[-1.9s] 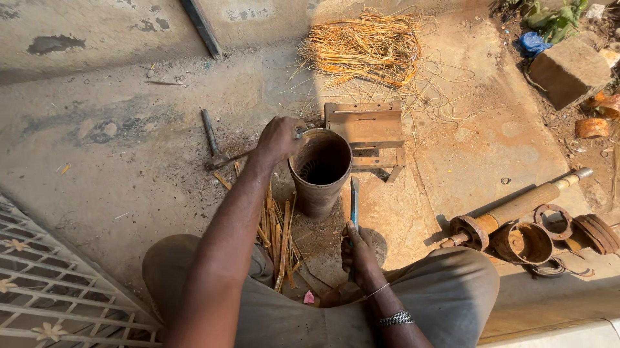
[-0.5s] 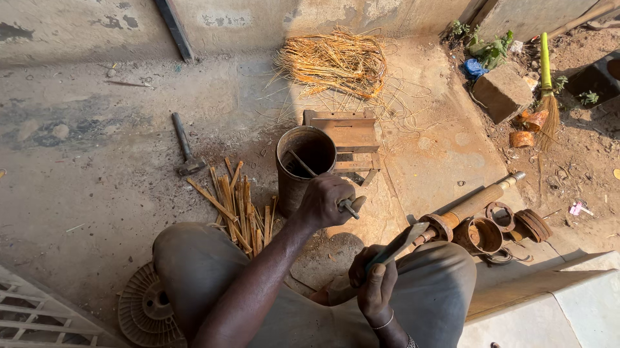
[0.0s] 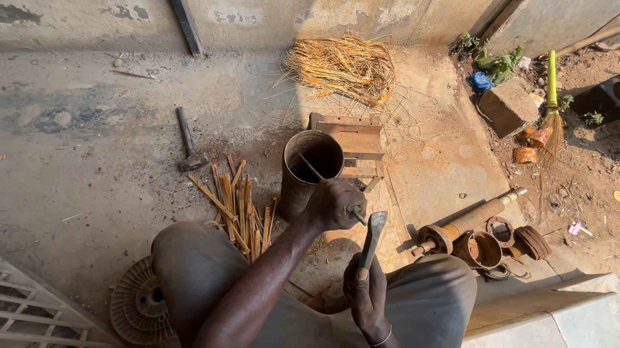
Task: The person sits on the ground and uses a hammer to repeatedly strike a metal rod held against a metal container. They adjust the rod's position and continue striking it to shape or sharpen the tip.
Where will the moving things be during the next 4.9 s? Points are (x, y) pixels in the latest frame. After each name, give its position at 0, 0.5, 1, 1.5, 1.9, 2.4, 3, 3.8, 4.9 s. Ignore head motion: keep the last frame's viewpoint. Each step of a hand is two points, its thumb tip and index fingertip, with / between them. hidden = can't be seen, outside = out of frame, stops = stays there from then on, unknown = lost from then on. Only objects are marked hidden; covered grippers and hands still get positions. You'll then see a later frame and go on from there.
flat steel chisel with blue paint: (369, 247) (361, 241) (402, 267) (387, 248) (377, 235) (387, 250) (382, 230) (391, 230) (389, 223)
left hand: (361, 206)/(354, 210) (367, 206)/(353, 208) (364, 207)/(356, 211) (363, 201)/(355, 208) (363, 195)/(353, 202) (362, 195)/(356, 200) (361, 193)/(355, 197) (361, 193)/(353, 197) (359, 191)/(351, 194)
right hand: (364, 269)/(352, 273) (362, 260)/(351, 264) (387, 278)/(370, 266) (380, 271)/(361, 268) (372, 257)/(356, 253) (383, 260)/(369, 256) (385, 249)/(370, 245) (386, 248)/(370, 258) (386, 240)/(372, 249)

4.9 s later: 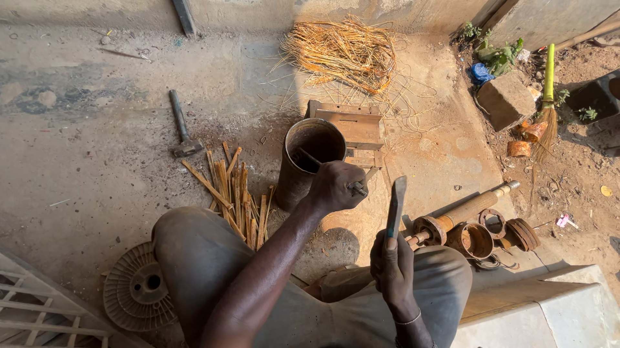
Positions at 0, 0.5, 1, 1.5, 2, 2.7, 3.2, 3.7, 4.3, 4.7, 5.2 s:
thin metal rod: (321, 164) (322, 165) (322, 165) (325, 165) (323, 166) (327, 167) (332, 169) (330, 170) (331, 170) (330, 168) (335, 168)
flat steel chisel with blue paint: (393, 218) (419, 259) (398, 222) (428, 266) (392, 223) (446, 298) (406, 237) (399, 235) (395, 229) (375, 227) (383, 229)
left hand: (363, 186)/(355, 189) (364, 188)/(356, 191) (362, 188)/(354, 190) (366, 195)/(359, 194) (365, 193)/(356, 195) (366, 193)/(358, 198) (372, 201)/(362, 202) (368, 199)/(359, 201) (369, 201)/(359, 201) (368, 199)/(359, 201) (372, 197)/(364, 202)
right hand: (391, 236)/(375, 244) (397, 268)/(381, 248) (393, 247)/(370, 250) (408, 274)/(391, 252) (389, 245)/(369, 254) (411, 278)/(391, 261) (400, 256)/(376, 254) (394, 256)/(369, 256) (390, 251)/(371, 253) (375, 244)/(359, 249) (381, 246)/(369, 253)

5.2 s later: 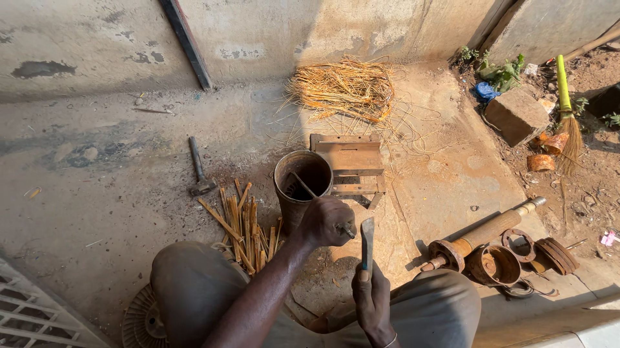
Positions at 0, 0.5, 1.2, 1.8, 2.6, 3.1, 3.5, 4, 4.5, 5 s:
thin metal rod: (315, 196) (316, 198) (309, 195) (307, 194) (304, 191) (303, 191) (301, 188) (304, 190) (302, 185) (306, 189)
flat steel chisel with blue paint: (366, 253) (369, 254) (351, 270) (344, 254) (355, 255) (341, 243) (337, 252) (367, 254) (387, 249) (358, 241)
left hand: (353, 222)/(345, 227) (355, 230)/(349, 230) (338, 230)/(331, 230) (342, 226)/(330, 226) (338, 226)/(327, 222) (338, 226)/(330, 221) (339, 221)/(327, 218) (340, 220)/(331, 218) (340, 214)/(330, 212) (343, 219)/(336, 216)
right hand: (363, 271)/(356, 280) (367, 270)/(358, 278) (345, 283)/(339, 284) (338, 268)/(335, 273) (349, 273)/(344, 279) (339, 262)/(336, 268) (331, 267)/(335, 275) (360, 274)/(348, 282) (365, 271)/(362, 248) (352, 268)/(342, 274)

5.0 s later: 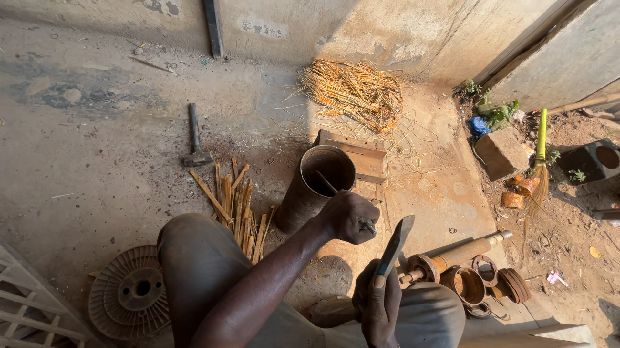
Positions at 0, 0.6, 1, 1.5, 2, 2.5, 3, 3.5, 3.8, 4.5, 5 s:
thin metal rod: (335, 190) (333, 188) (334, 186) (333, 186) (334, 186) (336, 190) (336, 188) (336, 190) (330, 187) (306, 169) (284, 171)
flat steel chisel with blue paint: (390, 253) (434, 279) (402, 256) (384, 252) (423, 307) (375, 255) (374, 258) (395, 266) (371, 247) (388, 251) (366, 245)
left hand: (368, 227)/(362, 223) (365, 226)/(358, 221) (370, 223)/(361, 217) (368, 221)/(359, 217) (367, 223)/(360, 216) (375, 228)/(367, 221) (368, 226)/(360, 220) (369, 230)/(361, 223) (367, 222)/(354, 217) (330, 157)/(319, 164) (299, 179)/(291, 176)
right hand: (385, 279)/(367, 282) (412, 296)/(393, 275) (389, 273)/(371, 279) (379, 272)/(359, 279) (398, 295)/(386, 272) (368, 279)/(352, 285) (368, 281)/(353, 290) (386, 291)/(366, 293) (360, 266)/(353, 280) (382, 261)/(369, 270) (362, 254)/(353, 265)

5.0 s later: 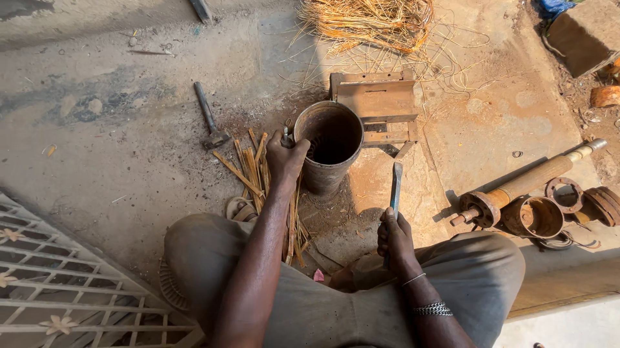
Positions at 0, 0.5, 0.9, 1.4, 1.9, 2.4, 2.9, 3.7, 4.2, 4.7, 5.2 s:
thin metal rod: (285, 138) (292, 132) (281, 112) (287, 100) (291, 136) (338, 146) (335, 144) (327, 139) stops
flat steel chisel with blue paint: (394, 199) (381, 197) (379, 200) (378, 198) (379, 200) (393, 207) (391, 206) (393, 201) (408, 202) (372, 191) (376, 190)
left hand: (303, 144)/(295, 141) (302, 143)/(291, 122) (299, 119)/(290, 105) (305, 107)/(300, 90) (355, 154)/(358, 146) (387, 169)/(398, 165) (382, 176)/(398, 173) (374, 172)/(384, 166) (377, 157)/(366, 161) (372, 168)/(361, 164) (370, 168)/(363, 166)
right hand: (390, 210)/(383, 223) (375, 210)/(373, 219) (373, 213)/(372, 222) (371, 210)/(371, 219) (372, 211)/(370, 220) (385, 217)/(383, 226) (383, 214)/(380, 223) (384, 215)/(381, 223) (405, 222)/(387, 222) (368, 216)/(364, 213) (377, 224)/(368, 219)

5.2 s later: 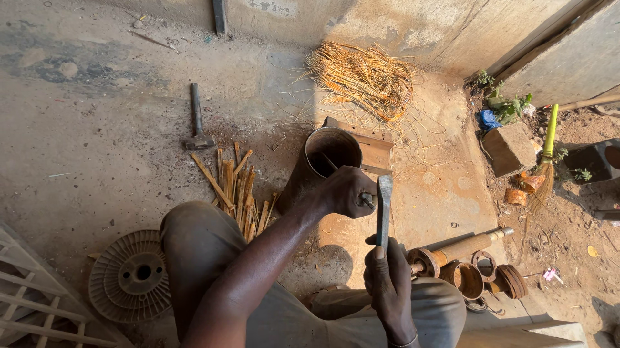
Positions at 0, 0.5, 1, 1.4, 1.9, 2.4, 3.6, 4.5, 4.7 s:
flat steel chisel with blue paint: (383, 222) (391, 231) (396, 225) (400, 228) (395, 225) (395, 223) (420, 236) (386, 237) (374, 231)
left hand: (370, 205)/(365, 201) (372, 202)/(368, 199) (375, 199)/(370, 196) (389, 209)/(380, 204) (380, 207)/(372, 202) (388, 205)/(370, 197) (381, 187)/(366, 188) (381, 206)/(362, 201) (367, 204)/(355, 199)
right hand: (381, 251)/(368, 247) (383, 254)/(373, 252) (389, 246)/(376, 252) (393, 247)/(377, 253) (389, 245)/(373, 250) (390, 242)/(373, 248) (395, 253)/(384, 256) (380, 260)/(365, 262) (368, 254)/(356, 256)

